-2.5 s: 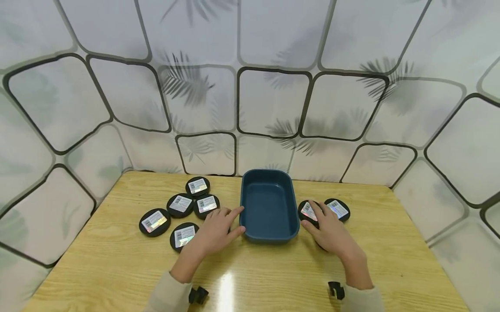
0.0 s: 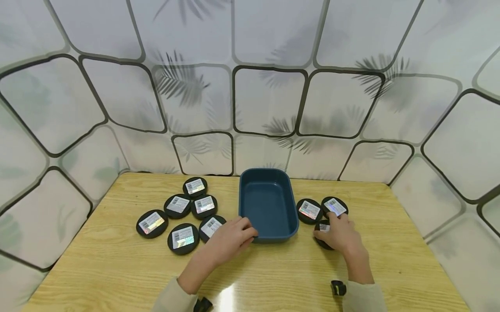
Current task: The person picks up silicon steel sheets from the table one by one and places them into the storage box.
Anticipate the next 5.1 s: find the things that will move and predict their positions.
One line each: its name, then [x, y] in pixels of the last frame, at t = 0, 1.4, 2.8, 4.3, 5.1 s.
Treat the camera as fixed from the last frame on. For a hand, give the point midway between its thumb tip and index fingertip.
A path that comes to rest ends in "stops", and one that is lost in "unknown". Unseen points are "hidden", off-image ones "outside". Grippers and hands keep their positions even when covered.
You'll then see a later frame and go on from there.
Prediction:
black round silicon steel sheet with label: [327, 235] [323, 234] [318, 227] [284, 206] [273, 217]
right hand: [321, 224] [318, 234] [315, 229] [280, 204] [269, 215]

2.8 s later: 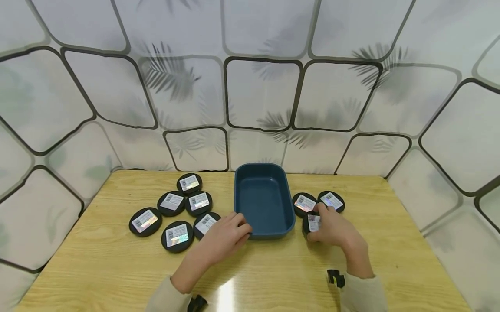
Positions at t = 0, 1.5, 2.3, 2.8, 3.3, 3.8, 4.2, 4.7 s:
black round silicon steel sheet with label: [314, 224] [279, 203] [268, 213] [264, 214] [259, 217] [255, 219] stops
right hand: [311, 225] [275, 200] [264, 212] [259, 213] [255, 217] [252, 217] stops

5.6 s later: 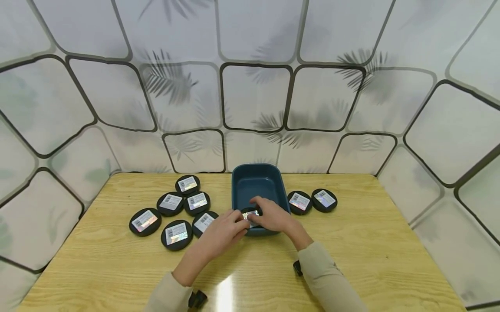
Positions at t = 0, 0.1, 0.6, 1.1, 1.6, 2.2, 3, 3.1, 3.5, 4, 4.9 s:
right hand: [249, 209] [249, 208] [261, 203] [293, 192] [303, 192] [313, 190] [320, 198] [321, 200] [318, 203] [315, 206] [309, 208]

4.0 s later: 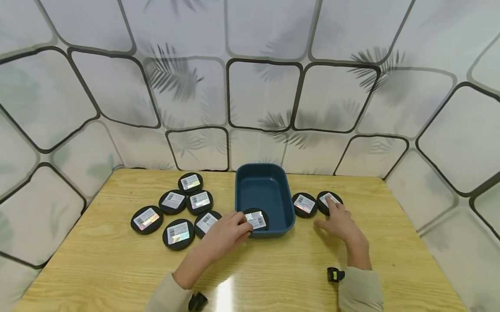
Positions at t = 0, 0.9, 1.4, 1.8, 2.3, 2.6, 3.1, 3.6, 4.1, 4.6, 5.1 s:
right hand: [321, 209] [315, 211] [326, 207] [329, 203] [328, 201] [328, 200] [329, 202] [330, 204] [328, 205] [330, 209] [335, 208]

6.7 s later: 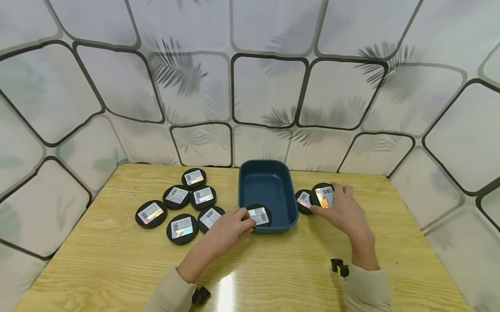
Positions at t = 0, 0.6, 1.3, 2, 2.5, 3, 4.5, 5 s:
black round silicon steel sheet with label: [324, 197] [308, 198] [291, 200] [278, 199] [275, 203] [273, 203] [258, 183] [257, 186]
right hand: [322, 195] [305, 196] [288, 200] [275, 199] [272, 204] [271, 203] [257, 182] [255, 184]

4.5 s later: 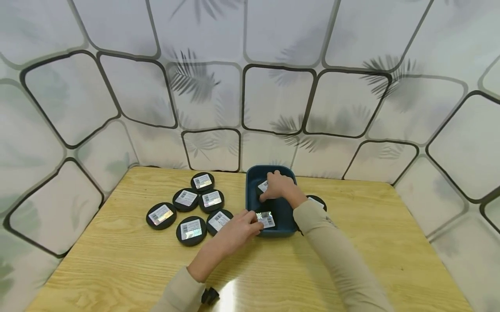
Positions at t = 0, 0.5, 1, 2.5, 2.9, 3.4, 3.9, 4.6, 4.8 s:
right hand: [264, 187] [263, 188] [260, 178] [259, 181] [258, 182] [261, 177] [287, 179] [312, 191] [314, 193]

